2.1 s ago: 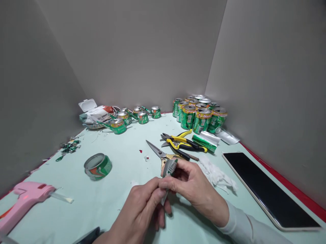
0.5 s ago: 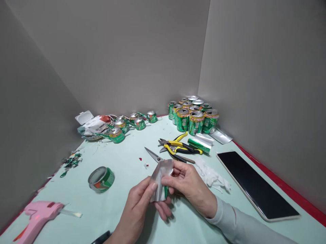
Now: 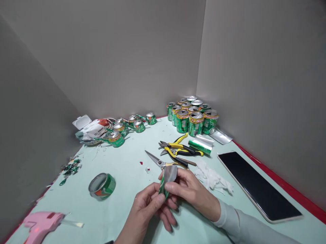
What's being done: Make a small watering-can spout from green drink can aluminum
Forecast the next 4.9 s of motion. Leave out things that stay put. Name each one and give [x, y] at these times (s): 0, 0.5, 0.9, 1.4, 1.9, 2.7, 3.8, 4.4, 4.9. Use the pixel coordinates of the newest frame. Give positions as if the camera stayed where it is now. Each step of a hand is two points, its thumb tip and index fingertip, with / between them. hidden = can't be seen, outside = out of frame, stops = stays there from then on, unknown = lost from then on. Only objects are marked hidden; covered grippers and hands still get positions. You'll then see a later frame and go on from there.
small green aluminum spout piece: [168, 180] [165, 183] [166, 186] [163, 195] [155, 189] [172, 216] [182, 203] hidden hidden
large silver and green aluminum can sheet: [202, 145] [202, 145] [202, 145] [202, 145] [202, 145] [202, 145] [202, 145] [204, 143] [194, 151]
left hand: [167, 192]/[172, 196] [165, 191]/[167, 198] [166, 191]/[166, 197] [162, 194]/[163, 204] [161, 188]/[162, 189] [173, 216]/[172, 230] [192, 160]/[195, 161] [205, 151]/[205, 144] [200, 172]/[207, 175]
right hand: [163, 184]/[162, 182] [163, 182]/[160, 182] [163, 198]/[162, 176] [162, 190]/[160, 196] [164, 190]/[157, 191] [176, 220]/[179, 225] [191, 210]/[195, 214] unknown

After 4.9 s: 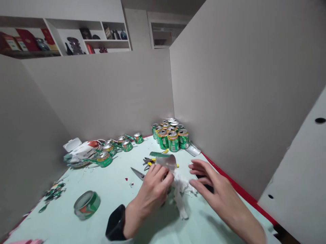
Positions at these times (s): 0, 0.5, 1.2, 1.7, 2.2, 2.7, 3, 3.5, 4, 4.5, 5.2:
large silver and green aluminum can sheet: [165, 161] [135, 175] [133, 181] [127, 178] [120, 176] [122, 179] [134, 204] [136, 188] [136, 185] [136, 187] [115, 182]
gold-handled scissors: [142, 177] [142, 177] [142, 177] [142, 177] [146, 182] [154, 165] [155, 164] [160, 164] [161, 164] [157, 166] [146, 173]
left hand: [167, 176]/[173, 178] [128, 187]/[133, 184] [132, 191]/[129, 168] [129, 191]/[116, 167] [123, 185]/[108, 165] [120, 191]/[116, 163] [129, 222]/[137, 179] [126, 184]/[129, 176] [127, 186]/[120, 167] [134, 190]/[137, 181] [115, 184]/[113, 171]
right hand: [192, 178]/[191, 164] [143, 164]/[143, 173] [137, 170]/[141, 179] [142, 171]/[140, 173] [153, 190]/[147, 186] [150, 172]/[152, 168] [143, 183]/[149, 170] [149, 175]/[153, 167] [149, 174]/[155, 166] [146, 177]/[151, 170] [142, 188]/[147, 182]

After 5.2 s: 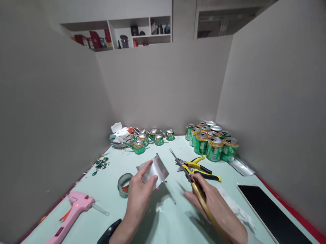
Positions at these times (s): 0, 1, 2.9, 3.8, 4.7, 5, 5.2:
large silver and green aluminum can sheet: [154, 172] [160, 173] [182, 187] [182, 199] [179, 195] [180, 188] [181, 188]
gold-handled scissors: [190, 176] [188, 188] hidden [209, 183] [193, 176] [198, 173] [199, 172]
left hand: [156, 175]/[153, 161] [159, 175]/[156, 160] [185, 192]/[183, 181] [184, 203]/[184, 170] [172, 189]/[177, 170] [164, 183]/[175, 173] [164, 185]/[179, 182]
right hand: [186, 191]/[190, 185] [183, 204]/[188, 196] unknown

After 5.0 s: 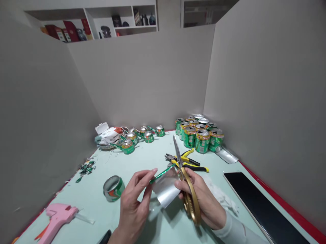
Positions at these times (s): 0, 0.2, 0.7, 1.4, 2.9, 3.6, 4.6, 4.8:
large silver and green aluminum can sheet: [166, 186] [167, 186] [164, 182] [164, 187] [140, 172] [141, 173] [144, 174] [152, 179]
gold-handled scissors: [182, 169] [183, 168] [179, 174] [179, 170] [172, 185] [174, 186] stops
left hand: [149, 183]/[159, 172] [149, 186]/[163, 181] [165, 189]/[158, 164] [164, 191]/[167, 176] [145, 176]/[133, 156] [145, 177]/[134, 155] [149, 179]/[138, 157] [156, 184]/[147, 160]
right hand: [173, 180]/[176, 173] [175, 178]/[177, 174] [169, 188]/[175, 172] [171, 185]/[174, 178] [171, 208]/[174, 196] [173, 198]/[174, 196] [171, 197]/[176, 200] [170, 195]/[177, 198]

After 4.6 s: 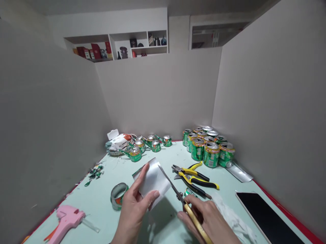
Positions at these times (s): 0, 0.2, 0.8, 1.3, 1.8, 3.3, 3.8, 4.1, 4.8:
large silver and green aluminum can sheet: [153, 182] [161, 189] [168, 196] [173, 205] [181, 236] [170, 200] [149, 182] [143, 180] [148, 183]
gold-handled scissors: [183, 201] [184, 199] [188, 202] [205, 199] [183, 190] [190, 178] [180, 185] [176, 191] [178, 192]
left hand: [158, 188]/[148, 165] [165, 195]/[156, 169] [173, 203]/[166, 175] [178, 214]/[177, 189] [182, 235]/[184, 227] [170, 198]/[175, 190] [150, 182]/[152, 173] [146, 178]/[145, 169] [150, 181]/[149, 173]
right hand: [179, 212]/[184, 215] [178, 209]/[186, 213] [183, 211]/[187, 215] [198, 207]/[208, 220] [185, 203]/[182, 195] [178, 187]/[182, 179] [173, 202]/[179, 186] [172, 210]/[176, 191] [173, 204]/[180, 203]

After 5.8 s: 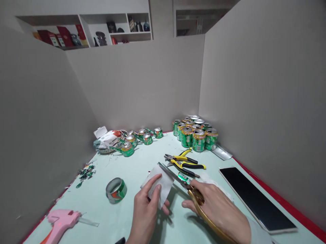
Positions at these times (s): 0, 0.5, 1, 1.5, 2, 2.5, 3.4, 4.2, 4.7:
large silver and green aluminum can sheet: [159, 184] [161, 185] [165, 187] [167, 188] [170, 193] [161, 185] [148, 176] [144, 173] [149, 175]
gold-handled scissors: [188, 187] [190, 190] [190, 188] [191, 191] [191, 190] [198, 199] [176, 198] stops
left hand: [163, 182]/[161, 174] [165, 183]/[162, 174] [169, 185]/[166, 177] [171, 188]/[168, 179] [175, 191]/[173, 182] [162, 183]/[160, 171] [149, 175]/[147, 165] [146, 172]/[143, 161] [150, 175]/[148, 164]
right hand: [184, 201]/[192, 198] [187, 199]/[194, 202] [184, 202]/[195, 200] [186, 202]/[197, 204] [190, 198]/[197, 202] [202, 215]/[205, 211] [192, 183]/[187, 182] [186, 183]/[187, 175] [185, 183]/[186, 174]

